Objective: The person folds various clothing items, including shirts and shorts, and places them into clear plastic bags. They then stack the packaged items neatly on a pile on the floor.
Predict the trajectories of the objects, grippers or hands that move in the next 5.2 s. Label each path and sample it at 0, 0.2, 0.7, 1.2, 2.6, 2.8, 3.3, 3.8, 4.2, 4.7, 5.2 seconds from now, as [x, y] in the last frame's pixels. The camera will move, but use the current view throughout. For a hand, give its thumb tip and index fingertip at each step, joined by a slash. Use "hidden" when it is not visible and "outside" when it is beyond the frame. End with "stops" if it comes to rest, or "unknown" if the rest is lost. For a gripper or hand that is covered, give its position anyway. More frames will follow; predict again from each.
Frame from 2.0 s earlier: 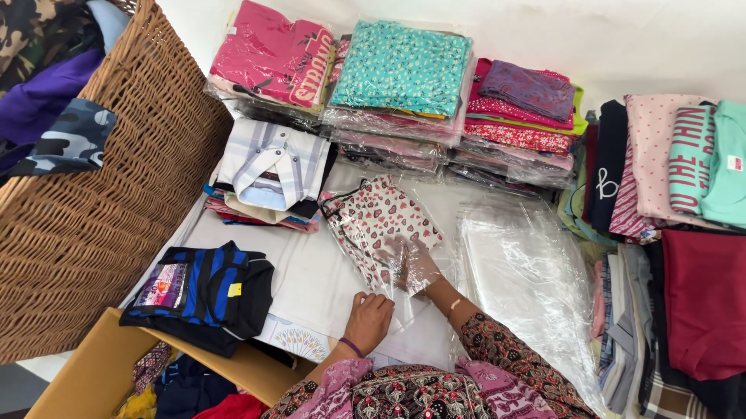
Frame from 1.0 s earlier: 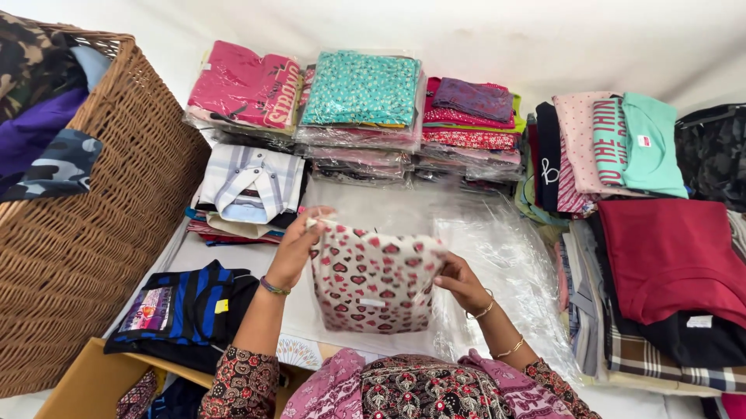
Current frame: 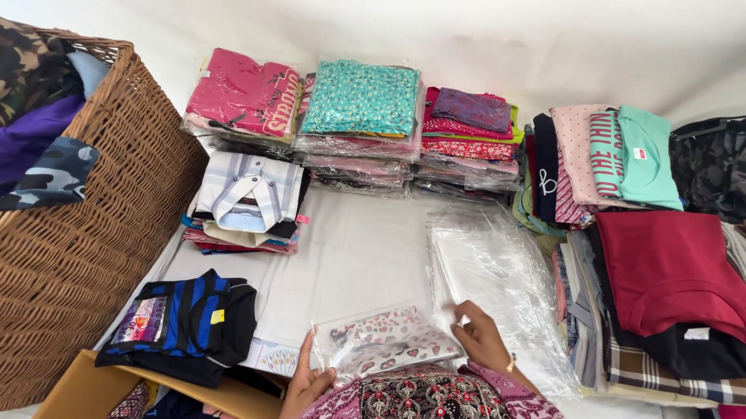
heart-print garment in clear bag: [385, 342] [380, 346] [389, 300] [364, 269] [365, 272] [369, 275] [383, 257] [282, 135] [256, 106] [257, 95] [263, 85]
left hand: [333, 372]/[318, 330] [329, 365]/[313, 334] [331, 306]/[333, 296] [342, 250]/[323, 230] [342, 249]/[318, 231] [335, 250]/[313, 240] [353, 248]/[354, 241] [240, 123]/[239, 110] [235, 135]/[224, 129] [231, 119]/[209, 132] [291, 245]/[291, 239]
right hand: [454, 326]/[453, 319] [472, 372]/[439, 350] [425, 250]/[419, 254] [388, 238]/[395, 215] [390, 245]/[394, 243] [398, 245]/[404, 234] [417, 226]/[423, 215] [389, 282]/[392, 246] [389, 284]/[392, 249] unknown

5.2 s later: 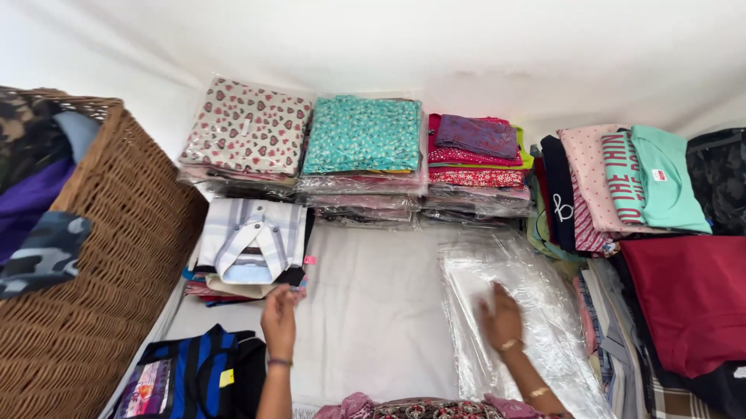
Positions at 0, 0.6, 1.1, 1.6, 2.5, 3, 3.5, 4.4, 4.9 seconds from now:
empty clear plastic bag: hidden [505, 307] [423, 264] [377, 257] [381, 289] [381, 298] stops
folded purple patterned cloth: [477, 136] [477, 136] [477, 136] [477, 136] [481, 116] [423, 242] [270, 308] [207, 322] [205, 323]
bunch of folded pink and green garments: [473, 155] [473, 155] [473, 155] [473, 155] [473, 155] [473, 155] [473, 155] [457, 115] [459, 117]
left hand: [289, 294]/[289, 287] [380, 350]/[375, 330] [384, 312]/[385, 305] [395, 325]/[397, 329] [395, 370]/[388, 341] [390, 300]/[375, 269] [260, 312]/[241, 299] [227, 318]/[189, 313] [243, 323]/[210, 313]
right hand: [477, 300]/[488, 286] [541, 313]/[540, 311] [502, 291]/[504, 282] [477, 281]/[478, 272] [458, 137]/[473, 119] [426, 213]/[418, 204] [436, 250]/[431, 241] [466, 133]/[469, 109] [465, 136]/[457, 129]

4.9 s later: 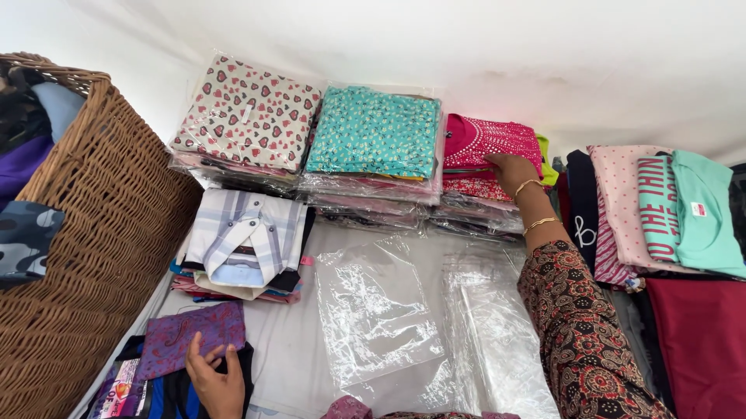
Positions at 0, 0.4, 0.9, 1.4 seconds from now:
bunch of folded pink and green garments: [490, 147] [493, 148] [490, 146] [528, 139]
left hand: [232, 348]/[198, 334] [240, 343]/[208, 330] [234, 352]/[209, 337] [284, 352]/[277, 335]
right hand: [493, 164]/[484, 155] [487, 186]/[485, 154] [515, 162]/[506, 148] [558, 112]/[555, 116]

